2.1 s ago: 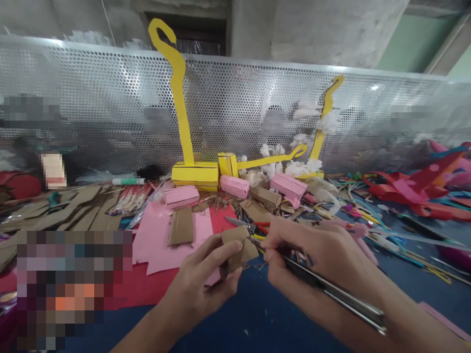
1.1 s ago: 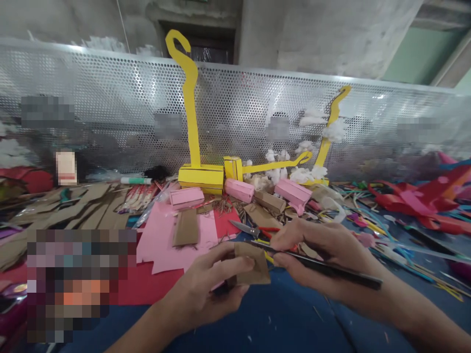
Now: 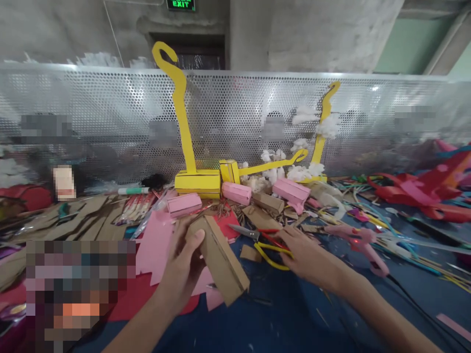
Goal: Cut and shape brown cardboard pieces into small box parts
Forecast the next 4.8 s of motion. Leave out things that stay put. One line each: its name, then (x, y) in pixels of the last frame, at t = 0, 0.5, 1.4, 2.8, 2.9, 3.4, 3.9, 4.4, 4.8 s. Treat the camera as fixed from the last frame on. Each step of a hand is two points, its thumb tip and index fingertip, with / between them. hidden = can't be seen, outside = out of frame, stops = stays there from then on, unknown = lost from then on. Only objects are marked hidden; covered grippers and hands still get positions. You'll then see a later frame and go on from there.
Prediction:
long brown cardboard box: (221, 259) (220, 259) (226, 259) (214, 309) (213, 309) (213, 309) (222, 313) (220, 316) (224, 316)
scissors with red and yellow handles: (263, 241) (269, 238) (277, 235) (266, 258) stops
left hand: (205, 230)/(201, 218) (208, 230)/(205, 222) (211, 236)/(210, 229) (216, 242)/(236, 260) (216, 241)/(237, 261) (215, 242)/(236, 261) (223, 248)/(238, 254) (221, 249)/(235, 253) (226, 253)/(238, 254)
right hand: (285, 250)/(273, 241) (283, 248)/(274, 239) (272, 230)/(270, 231) (265, 276)/(274, 258) (264, 276)/(274, 259) (264, 278)/(272, 255) (265, 272)/(269, 254) (264, 272)/(278, 260) (262, 276)/(271, 252)

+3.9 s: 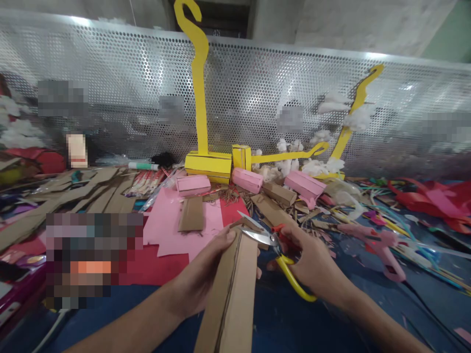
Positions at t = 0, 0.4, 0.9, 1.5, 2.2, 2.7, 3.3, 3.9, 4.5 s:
long brown cardboard box: (231, 292) (228, 295) (233, 296) (232, 293) (243, 285) (248, 263) (259, 257) (258, 255) (258, 252)
scissors with red and yellow handles: (277, 247) (278, 246) (277, 245) (285, 245) (293, 246) (282, 235) (315, 240) stops
left hand: (237, 230)/(250, 238) (233, 230)/(246, 236) (239, 234)/(250, 238) (239, 236)/(249, 235) (247, 255)/(250, 233) (238, 253)/(240, 226) (247, 280)/(257, 254) (241, 276)/(256, 257) (243, 275)/(258, 250)
right hand: (272, 260)/(279, 243) (272, 260)/(288, 251) (269, 263)/(281, 242) (274, 253)/(298, 250) (290, 249)/(304, 235) (287, 237)/(288, 228) (274, 295)/(274, 240) (272, 288)/(270, 242) (270, 281)/(268, 240)

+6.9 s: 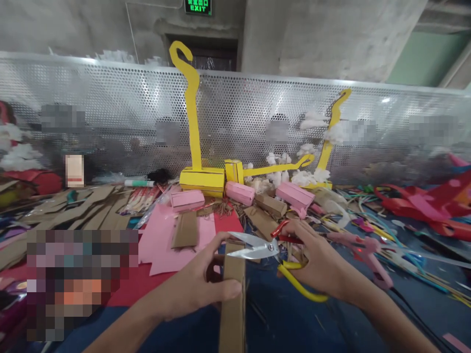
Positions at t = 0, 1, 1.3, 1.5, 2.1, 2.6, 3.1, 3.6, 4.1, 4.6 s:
long brown cardboard box: (234, 299) (232, 305) (230, 303) (230, 302) (232, 288) (221, 290) (238, 264) (245, 272) stops
scissors with red and yellow handles: (280, 253) (281, 256) (281, 253) (281, 244) (285, 234) (280, 243) (276, 251) (301, 248) stops
left hand: (241, 288)/(242, 249) (243, 297)/(245, 251) (240, 291)/(240, 244) (238, 289)/(239, 244) (234, 277)/(230, 230) (211, 270)/(221, 220) (236, 290)/(240, 253) (239, 293)/(257, 263) (245, 292)/(258, 262) (244, 292)/(260, 262)
right hand: (280, 269)/(281, 239) (283, 267)/(292, 256) (282, 261)/(295, 256) (278, 254)/(288, 241) (278, 241)/(288, 227) (280, 249)/(282, 241) (276, 252)/(270, 235) (255, 293)/(251, 251) (256, 289)/(254, 256) (258, 282)/(254, 254)

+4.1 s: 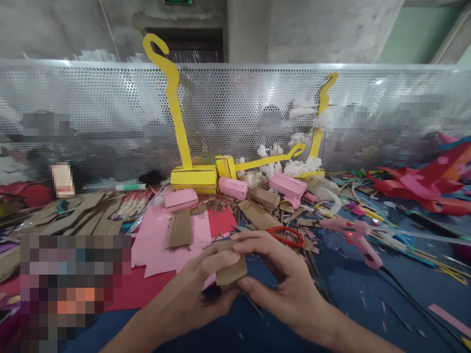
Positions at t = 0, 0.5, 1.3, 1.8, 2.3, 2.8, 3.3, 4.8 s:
long brown cardboard box: (230, 267) (233, 267) (233, 269) (225, 273) (224, 282) (223, 294) (223, 295) (224, 301)
scissors with red and yellow handles: (282, 238) (282, 238) (282, 238) (268, 244) (284, 213) (269, 242) (269, 245) (268, 250)
left hand: (234, 287)/(241, 257) (233, 287)/(242, 257) (232, 290)/(239, 260) (228, 274)/(220, 231) (223, 265)/(217, 226) (230, 282)/(229, 238) (230, 286)/(229, 242) (232, 289)/(233, 250)
right hand: (242, 283)/(237, 251) (244, 276)/(238, 249) (242, 286)/(238, 252) (288, 254)/(274, 242) (289, 221)/(291, 213) (273, 251)/(274, 233) (275, 253)/(272, 232) (266, 251)/(274, 242)

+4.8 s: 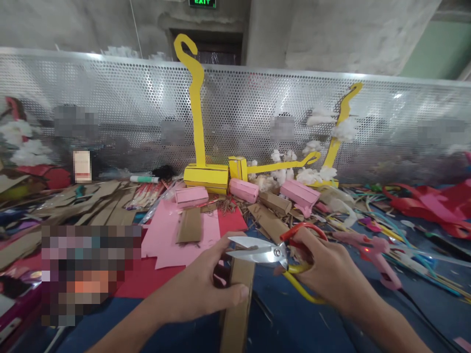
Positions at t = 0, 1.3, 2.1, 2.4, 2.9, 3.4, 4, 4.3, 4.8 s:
long brown cardboard box: (238, 302) (244, 259) (244, 258) (244, 255) (243, 256) (242, 256) (242, 255) (242, 254) (239, 249)
scissors with red and yellow handles: (284, 256) (306, 251) stops
left hand: (248, 290)/(247, 252) (242, 281)/(252, 251) (242, 279)/(254, 255) (238, 280)/(247, 253) (238, 277)/(253, 254) (240, 276)/(252, 255) (239, 275)/(254, 256) (239, 275)/(251, 254) (237, 261)/(241, 235)
right hand: (280, 256)/(289, 249) (277, 257)/(269, 223) (252, 271)/(246, 236) (255, 276)/(251, 229) (252, 270)/(246, 248) (250, 268)/(246, 246) (252, 272)/(247, 249) (251, 271)/(250, 235) (250, 259)/(248, 230)

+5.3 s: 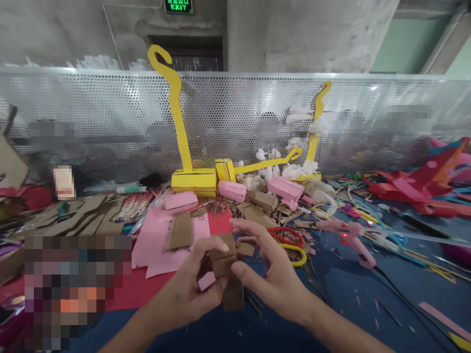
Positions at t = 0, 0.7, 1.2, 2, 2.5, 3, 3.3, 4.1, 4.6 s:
long brown cardboard box: (227, 271) (231, 273) (231, 273) (230, 272) (224, 264) (212, 274) (205, 285) (216, 293) (216, 296)
scissors with red and yellow handles: (283, 243) (283, 243) (283, 243) (283, 243) (283, 243) (271, 236) (281, 224) (264, 247) (265, 252)
left hand: (219, 277)/(220, 250) (224, 272)/(229, 249) (224, 273)/(227, 246) (225, 271)/(230, 247) (217, 247)/(216, 228) (200, 236)/(205, 214) (200, 239)/(214, 226) (208, 260)/(221, 232) (207, 266)/(222, 242)
right hand: (236, 264)/(236, 226) (239, 259)/(232, 243) (241, 256)/(235, 243) (242, 252)/(235, 241) (270, 230)/(269, 230) (287, 242)/(280, 234) (276, 237)/(279, 219) (263, 270)/(265, 233) (264, 275)/(264, 240)

